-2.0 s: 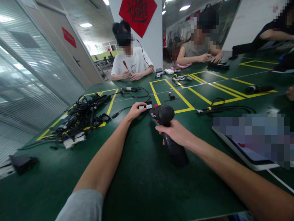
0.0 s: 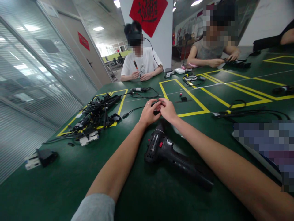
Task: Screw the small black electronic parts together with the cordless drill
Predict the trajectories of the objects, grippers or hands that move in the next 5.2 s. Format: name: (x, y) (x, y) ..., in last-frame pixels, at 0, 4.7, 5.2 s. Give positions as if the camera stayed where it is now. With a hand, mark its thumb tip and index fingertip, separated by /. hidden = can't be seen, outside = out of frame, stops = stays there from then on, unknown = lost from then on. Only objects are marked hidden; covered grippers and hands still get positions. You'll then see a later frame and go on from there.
right hand: (162, 106)/(159, 99) (169, 108)/(164, 105) (162, 111)/(158, 111)

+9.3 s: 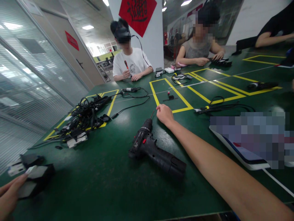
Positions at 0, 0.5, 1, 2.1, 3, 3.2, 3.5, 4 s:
black cordless drill: (151, 148) (151, 148) (151, 148) (147, 144) (133, 127) (119, 126) (115, 124) (126, 130)
black electronic part with white label: hidden hidden (72, 154) hidden (131, 114) (131, 114) (139, 111) (147, 107)
right hand: (160, 110)/(156, 110) (159, 110)/(156, 110) (159, 110)/(156, 111) (143, 146)/(151, 133) (139, 145)/(134, 122) (140, 121)/(132, 116) (140, 110)/(143, 101) (148, 108)/(149, 101)

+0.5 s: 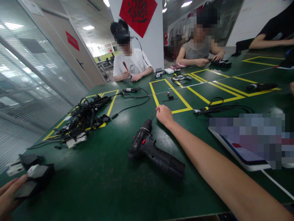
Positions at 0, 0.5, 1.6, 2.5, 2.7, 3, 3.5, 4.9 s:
black cordless drill: (150, 149) (150, 149) (148, 145) (135, 127) (122, 125) (118, 124) (128, 130) (130, 131)
black electronic part with white label: hidden (72, 154) hidden (130, 114) (130, 114) (138, 112) (147, 108) (148, 107)
right hand: (159, 110)/(156, 111) (159, 110)/(156, 111) (143, 146)/(151, 133) (138, 145)/(134, 122) (140, 122)/(132, 117) (140, 110)/(143, 102) (148, 108)/(149, 102) (148, 108)/(148, 103)

